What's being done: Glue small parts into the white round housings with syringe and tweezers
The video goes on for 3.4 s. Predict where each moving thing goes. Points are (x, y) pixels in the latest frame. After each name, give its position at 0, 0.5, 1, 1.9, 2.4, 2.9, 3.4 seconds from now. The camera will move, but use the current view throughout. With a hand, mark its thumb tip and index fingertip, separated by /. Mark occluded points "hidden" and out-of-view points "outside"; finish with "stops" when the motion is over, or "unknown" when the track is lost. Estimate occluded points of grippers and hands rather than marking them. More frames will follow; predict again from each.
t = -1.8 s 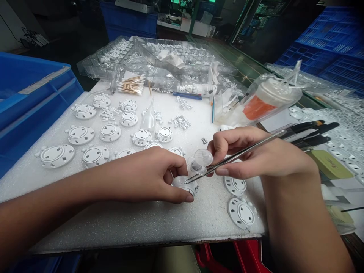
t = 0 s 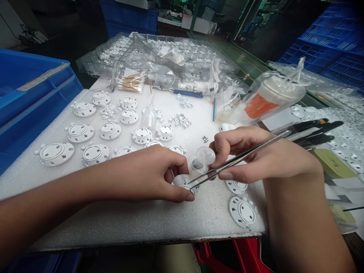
metal tweezers: (240, 158) (238, 160) (238, 161) (239, 160) (239, 162) (240, 163) (247, 162)
right hand: (219, 178)/(223, 169) (217, 181)/(224, 173) (218, 181)/(225, 174) (219, 180)/(228, 175) (218, 183)/(224, 176) (217, 183)/(223, 179) (223, 180)/(233, 176)

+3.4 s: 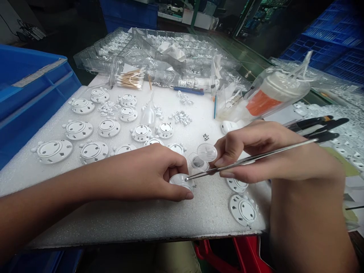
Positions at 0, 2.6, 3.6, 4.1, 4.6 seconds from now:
metal tweezers: (249, 159) hidden (344, 146) (325, 156) hidden
small clear flip-lid container: (203, 158) (203, 158) (203, 158) (216, 166) (207, 160)
left hand: (196, 197)/(179, 190) (195, 189)/(187, 183) (195, 192)/(186, 181) (193, 189)/(187, 179) (192, 196)/(184, 178)

